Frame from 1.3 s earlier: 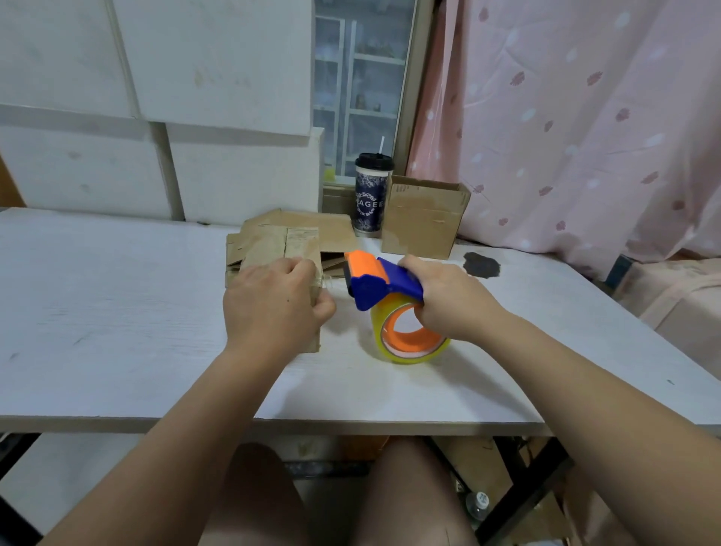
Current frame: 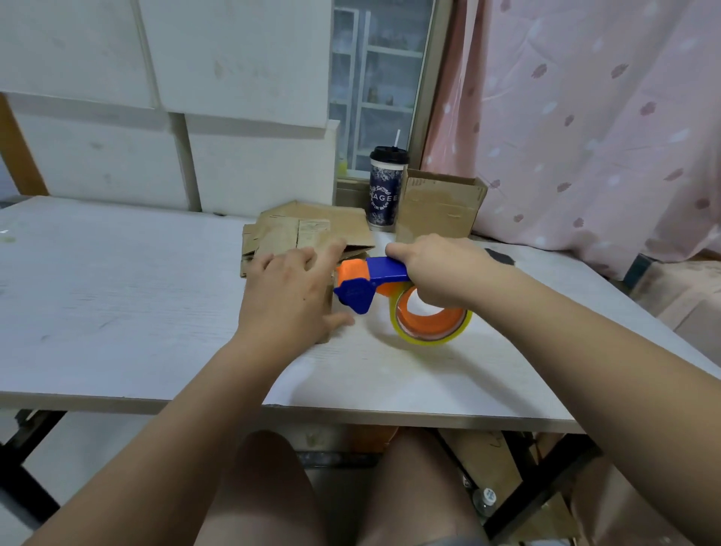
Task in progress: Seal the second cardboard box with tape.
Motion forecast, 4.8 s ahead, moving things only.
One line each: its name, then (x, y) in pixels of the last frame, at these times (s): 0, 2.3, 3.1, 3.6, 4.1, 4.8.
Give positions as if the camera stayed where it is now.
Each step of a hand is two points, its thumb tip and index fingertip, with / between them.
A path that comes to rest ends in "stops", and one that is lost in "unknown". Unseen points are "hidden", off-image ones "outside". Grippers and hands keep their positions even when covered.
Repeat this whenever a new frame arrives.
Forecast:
blue and orange tape dispenser with yellow tape roll: (408, 295) (438, 299) (421, 293) stops
left hand: (354, 308)/(341, 236) (342, 287)/(350, 236) (336, 277)/(347, 237) (332, 278)/(347, 244) (324, 277)/(339, 259) (328, 269)/(318, 275)
right hand: (424, 267)/(391, 259) (442, 325)/(420, 329) (435, 296)/(433, 290) (432, 262)/(424, 234) (350, 303)/(343, 250) (356, 316)/(364, 253)

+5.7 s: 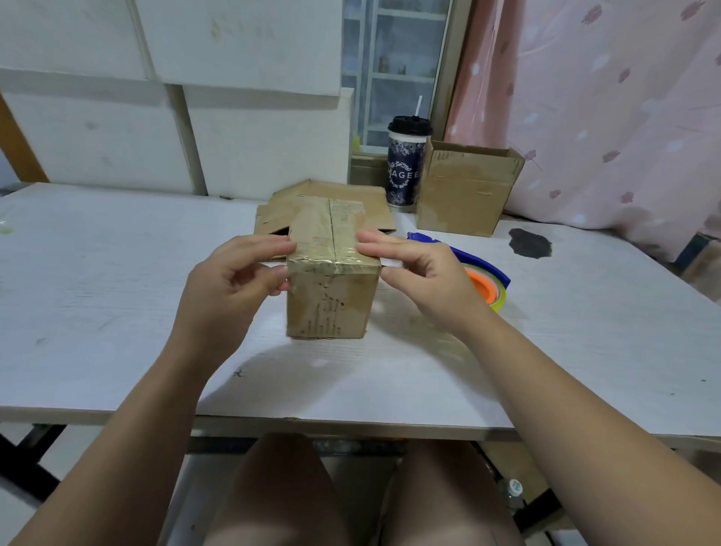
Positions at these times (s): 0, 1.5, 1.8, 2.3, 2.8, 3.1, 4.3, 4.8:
small taped cardboard box: (332, 261) (327, 262) (326, 263) (326, 262) (327, 261) (331, 269) (323, 210) (358, 194)
left hand: (284, 268)/(295, 239) (309, 236)/(343, 245) (328, 271)/(338, 242) (314, 261)/(328, 233) (302, 258)/(320, 234) (310, 272)/(325, 252) (264, 237)/(239, 197) (260, 211)/(254, 162)
right hand: (383, 274)/(354, 244) (345, 239)/(341, 255) (340, 267)/(338, 241) (346, 273)/(345, 243) (354, 261)/(343, 248) (348, 250)/(364, 227) (300, 311)/(335, 174) (460, 198)/(408, 189)

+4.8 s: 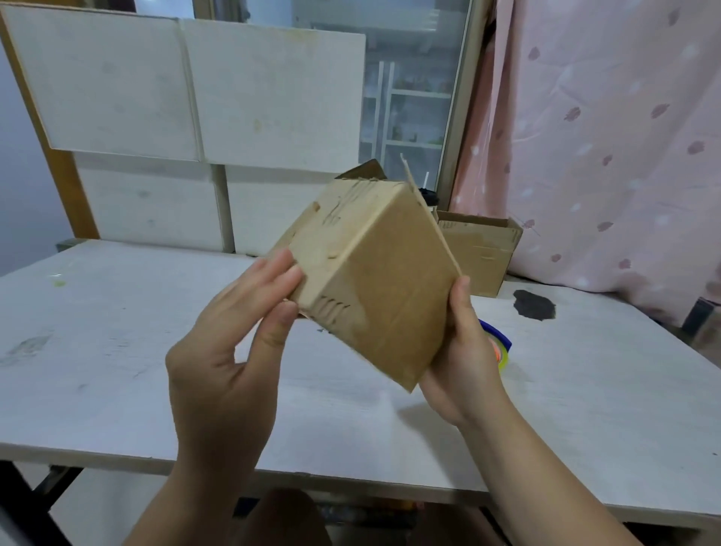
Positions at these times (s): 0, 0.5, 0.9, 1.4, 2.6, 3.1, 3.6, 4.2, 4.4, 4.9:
small taped cardboard box: (370, 274) (349, 305) (349, 301) (330, 349) (365, 332) (361, 338) stops
blue and orange tape dispenser with yellow tape roll: (493, 347) (493, 347) (493, 347) (493, 347) (466, 299) (427, 238) (386, 255) (388, 259) (382, 257) (378, 259)
left hand: (295, 294)/(292, 257) (340, 308)/(338, 267) (279, 290)/(270, 260) (277, 326)/(299, 330) (365, 346)/(365, 329) (349, 244)/(372, 267) (348, 270)/(328, 254) (299, 278)/(286, 247) (294, 294)/(282, 268) (303, 303)/(284, 278)
right hand: (456, 275)/(414, 262) (408, 297)/(385, 295) (405, 286)/(391, 259) (366, 284)/(372, 290) (466, 314)/(459, 304) (422, 239)/(429, 222) (409, 283)/(415, 219) (383, 287)/(408, 242) (382, 273)/(400, 241) (387, 268)/(394, 229)

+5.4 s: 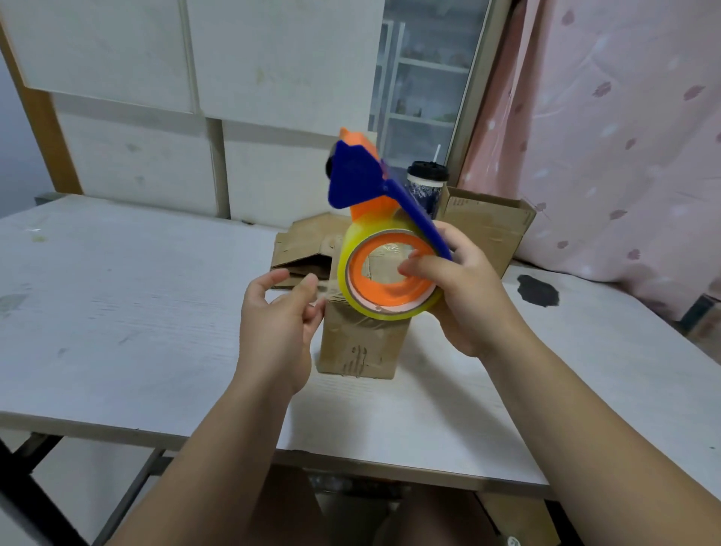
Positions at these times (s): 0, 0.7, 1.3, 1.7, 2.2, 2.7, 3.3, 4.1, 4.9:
small taped cardboard box: (365, 321) (365, 321) (365, 324) (367, 325) (371, 323) (376, 320) (372, 313) stops
blue and orange tape dispenser with yellow tape roll: (385, 231) (386, 233) (385, 234) (386, 234) (378, 232) (385, 236) (426, 232) (457, 249) (476, 291)
left hand: (311, 273)/(292, 262) (317, 284)/(291, 266) (303, 324)/(307, 290) (350, 316)/(321, 268) (344, 303)/(339, 306) (353, 296)/(343, 299) (347, 296)/(341, 288) (333, 329)/(344, 292) (330, 334)/(342, 292)
right hand: (393, 270)/(399, 224) (399, 279)/(406, 234) (396, 276)/(404, 232) (392, 276)/(402, 232) (390, 236)/(401, 220) (385, 241)/(394, 195) (430, 260)/(426, 217) (490, 258)/(452, 208) (478, 317)/(464, 274)

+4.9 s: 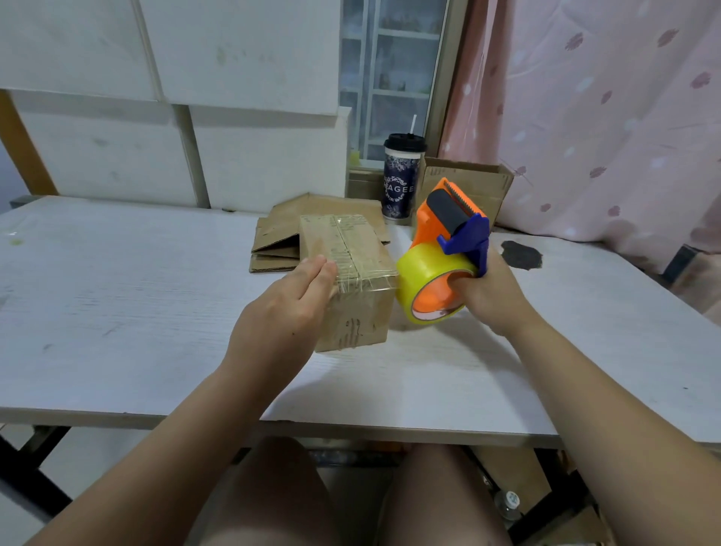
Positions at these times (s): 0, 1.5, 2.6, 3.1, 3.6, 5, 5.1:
small taped cardboard box: (348, 281) (336, 270) (318, 269) stops
blue and orange tape dispenser with yellow tape roll: (444, 254) (430, 267) (443, 307) (435, 279) (439, 312) (461, 335) (457, 326)
left hand: (310, 310)/(317, 268) (364, 286)/(359, 277) (346, 284)/(334, 274) (366, 300)/(361, 258) (393, 335)/(372, 298) (361, 285)/(384, 242) (359, 287)/(381, 235)
right hand: (454, 282)/(437, 240) (454, 281)/(440, 237) (465, 293)/(431, 255) (440, 239)/(404, 232) (437, 276)/(415, 289) (507, 364)/(442, 336) (493, 369)/(453, 342)

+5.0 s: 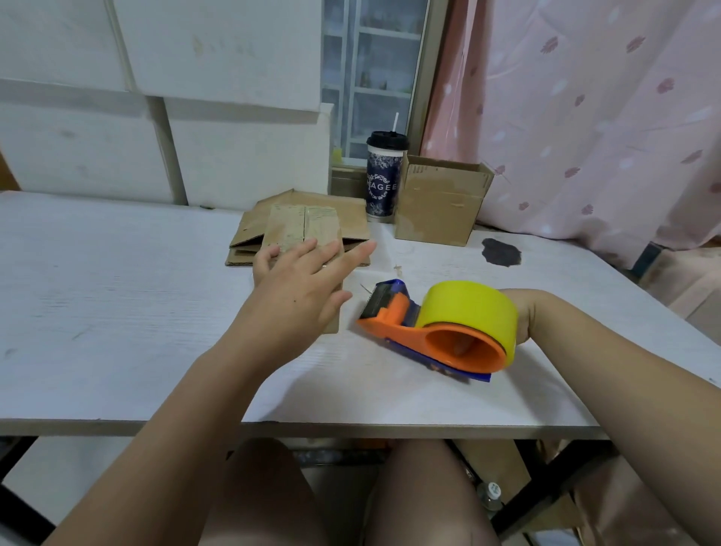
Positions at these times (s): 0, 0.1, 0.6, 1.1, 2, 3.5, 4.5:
blue and orange tape dispenser with yellow tape roll: (445, 330) (442, 321) (417, 297) (419, 298) (425, 294) stops
left hand: (346, 282)/(369, 238) (344, 284)/(365, 231) (308, 267)/(348, 235) (322, 295)/(358, 254) (311, 264)/(341, 209) (265, 282)/(274, 264) (278, 236)/(311, 242)
right hand: (491, 357)/(426, 332) (476, 362)/(437, 338) (428, 308)/(421, 305) (430, 296)/(418, 268) (345, 313)/(353, 252) (344, 280)/(330, 254) (337, 245)/(327, 252)

